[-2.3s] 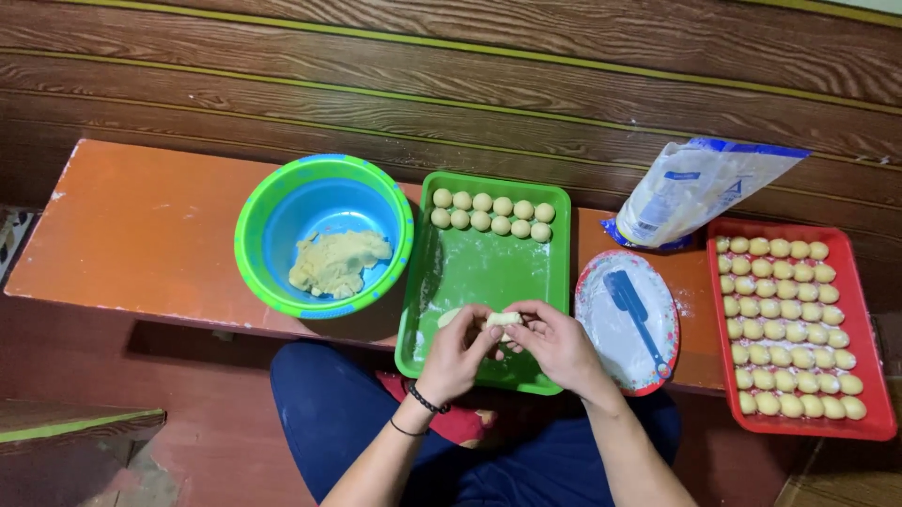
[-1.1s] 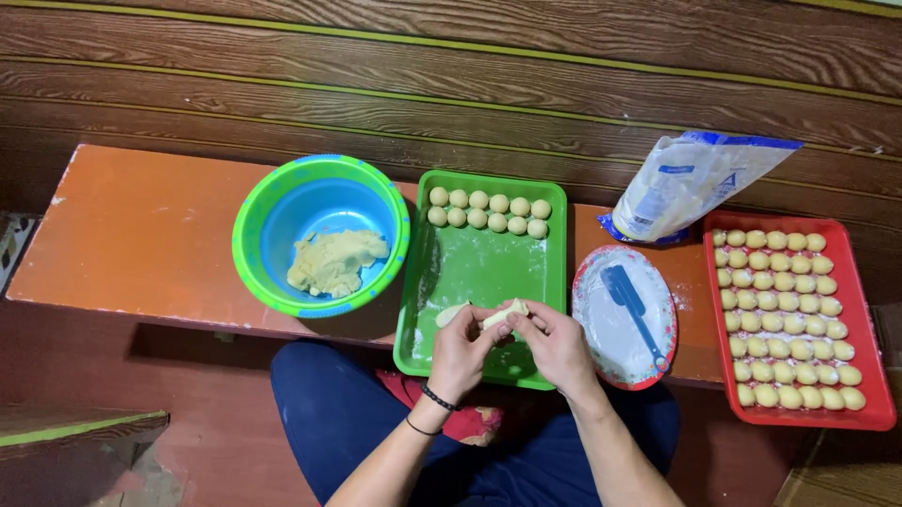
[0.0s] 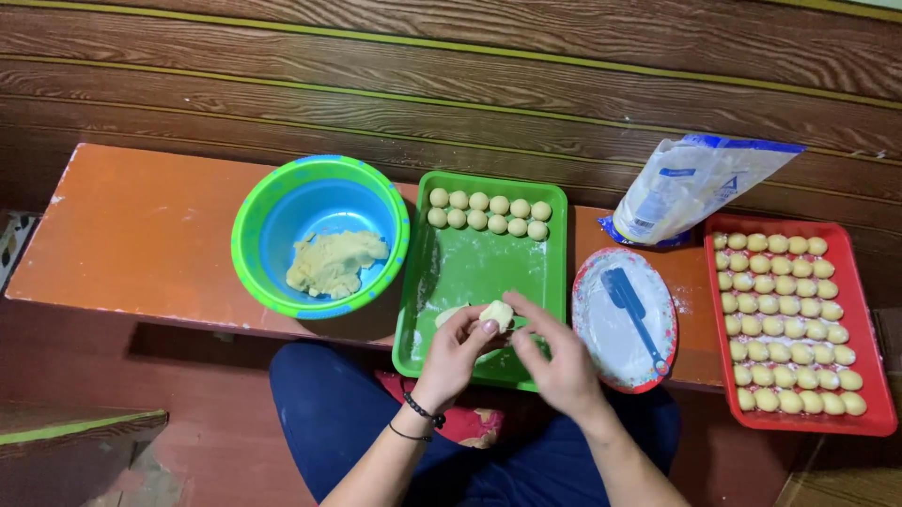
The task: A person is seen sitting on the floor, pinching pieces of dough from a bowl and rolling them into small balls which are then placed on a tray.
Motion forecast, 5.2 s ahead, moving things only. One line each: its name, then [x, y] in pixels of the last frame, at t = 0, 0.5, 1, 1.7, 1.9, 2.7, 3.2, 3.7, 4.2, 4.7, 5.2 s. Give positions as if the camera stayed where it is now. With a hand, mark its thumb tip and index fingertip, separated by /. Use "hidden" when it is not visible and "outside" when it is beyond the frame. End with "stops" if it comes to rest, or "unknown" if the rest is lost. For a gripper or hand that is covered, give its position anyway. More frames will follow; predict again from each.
small piece of pale dough: [496, 315] [508, 327] [514, 322] [487, 312] [495, 323] [503, 322] [510, 318] [507, 297] [491, 308] [503, 321] [509, 330]
left hand: [497, 325]/[498, 309] [514, 343]/[507, 324] [504, 337]/[505, 321] [493, 327]/[490, 311] [499, 332]/[496, 320] [503, 332]/[503, 327] [499, 322]/[503, 312] [503, 324]/[494, 296] [496, 323]/[498, 300] [505, 332]/[497, 314] [498, 325]/[498, 316]
right hand: [513, 339]/[505, 299] [516, 328]/[515, 313] [525, 320]/[526, 303] [506, 351]/[495, 324] [504, 336]/[505, 301] [514, 333]/[512, 313] [524, 320]/[526, 299] [524, 328]/[524, 287] [510, 336]/[518, 298] [511, 338]/[508, 308] [510, 342]/[502, 320]

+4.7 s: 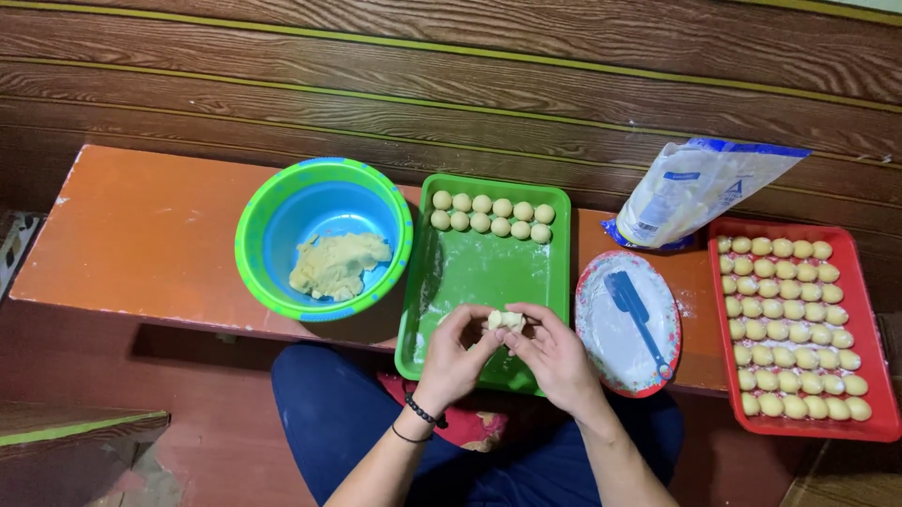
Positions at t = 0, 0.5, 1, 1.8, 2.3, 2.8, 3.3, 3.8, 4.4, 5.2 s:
left hand: [507, 332]/[499, 314] [499, 325]/[499, 316] [502, 332]/[507, 331] [494, 324]/[502, 323] [485, 326]/[487, 309] [492, 367]/[499, 312] [495, 332]/[486, 297] [492, 323]/[492, 316] [488, 327]/[488, 302] [502, 332]/[496, 308]
right hand: [513, 338]/[510, 308] [512, 342]/[504, 320] [510, 336]/[506, 303] [525, 331]/[519, 311] [524, 320]/[522, 296] [500, 338]/[512, 300] [512, 333]/[509, 305] [509, 330]/[508, 305] [524, 314]/[526, 294] [507, 330]/[500, 309]

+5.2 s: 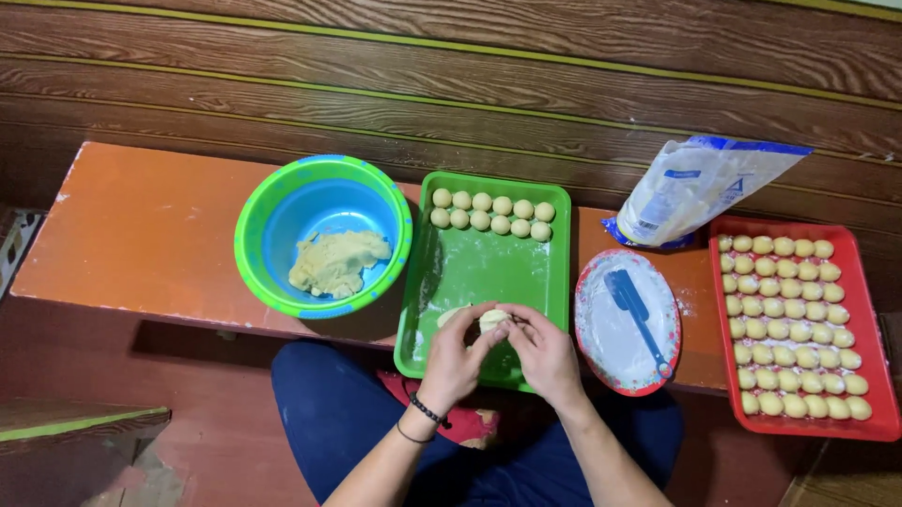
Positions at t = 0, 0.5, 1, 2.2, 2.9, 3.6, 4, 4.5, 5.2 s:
small piece of pale dough: [493, 321] [495, 331] [495, 329] [507, 306] [498, 329] [502, 325] [510, 318] [503, 304] [503, 320]
left hand: [503, 335]/[497, 310] [489, 331]/[489, 327] [492, 336]/[492, 328] [485, 342]/[486, 308] [493, 343]/[494, 322] [494, 326]/[493, 314] [488, 326]/[489, 309] [494, 359]/[503, 312] [499, 331]/[496, 319]
right hand: [508, 333]/[501, 311] [495, 351]/[501, 316] [506, 341]/[501, 321] [510, 329]/[513, 302] [505, 347]/[498, 322] [515, 340]/[518, 318] [530, 323]/[533, 300] [508, 336]/[517, 303] [510, 334]/[509, 309]

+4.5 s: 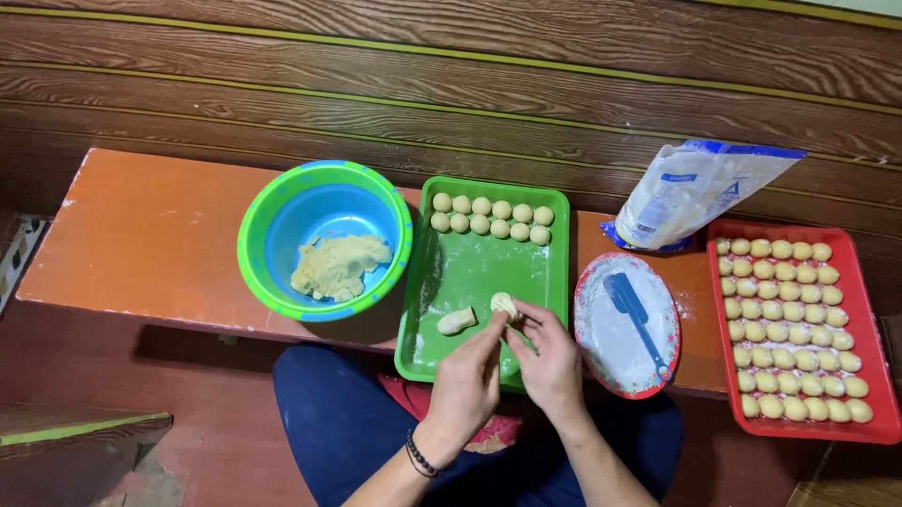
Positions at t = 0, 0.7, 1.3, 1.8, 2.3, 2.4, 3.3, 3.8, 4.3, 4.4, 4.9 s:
small piece of pale dough: [503, 306] [503, 322] [500, 301] [505, 307] [506, 323] [503, 320] [509, 332] [499, 315] [516, 297] [527, 301] hidden
left hand: [494, 360]/[502, 314] [499, 333]/[496, 321] [490, 321]/[482, 297] [481, 344]/[494, 312] [501, 325]/[496, 320] [497, 327]/[495, 320] [500, 334]/[501, 323] [490, 327]/[478, 306] [513, 365]/[520, 316] [508, 355]/[512, 317] [430, 288]/[452, 317]
right hand: [508, 338]/[516, 305] [510, 336]/[510, 311] [517, 313]/[522, 294] [503, 327]/[513, 295] [516, 325]/[513, 307] [521, 325]/[518, 308] [518, 333]/[512, 319] [523, 322]/[524, 306] [526, 323]/[528, 303] [534, 319]/[537, 307] [507, 343]/[500, 314]

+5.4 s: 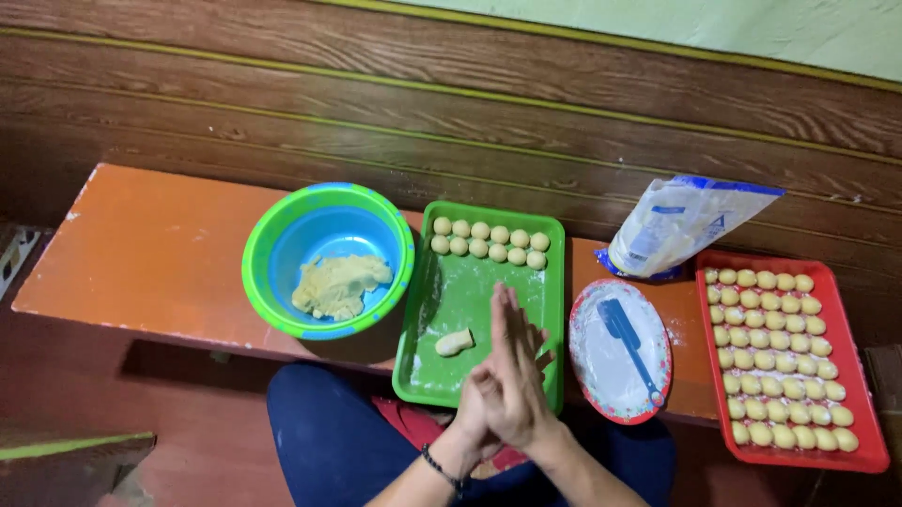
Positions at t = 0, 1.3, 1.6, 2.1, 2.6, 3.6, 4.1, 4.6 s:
left hand: [505, 351]/[520, 314] [470, 343]/[508, 326] [491, 362]/[512, 331] [504, 376]/[531, 373] [489, 368]/[535, 356] [508, 361]/[542, 352] [462, 378]/[472, 333] [478, 356]/[502, 352]
right hand: [478, 380]/[491, 306] [452, 397]/[450, 336] [461, 404]/[458, 337] [506, 380]/[512, 312] [472, 414]/[469, 349] [484, 385]/[486, 325] [473, 376]/[478, 320] [462, 367]/[469, 307]

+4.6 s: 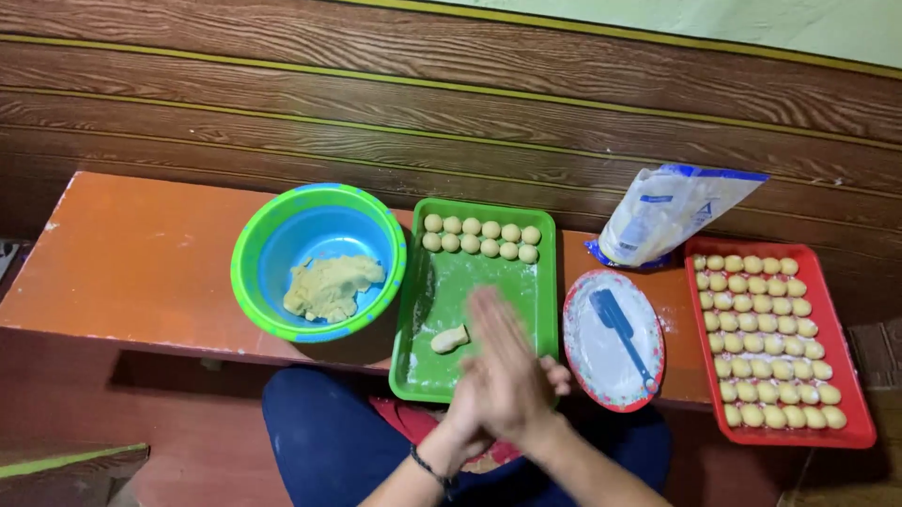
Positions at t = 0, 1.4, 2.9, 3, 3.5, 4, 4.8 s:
left hand: [473, 356]/[496, 351] [469, 335]/[503, 323] [460, 344]/[503, 332] [493, 372]/[506, 350] [470, 335]/[515, 327] [484, 352]/[516, 344] [498, 357]/[525, 349]
right hand: [459, 366]/[464, 307] [467, 367]/[462, 316] [452, 394]/[451, 332] [476, 364]/[481, 305] [465, 391]/[467, 327] [482, 365]/[480, 304] [489, 365]/[491, 306]

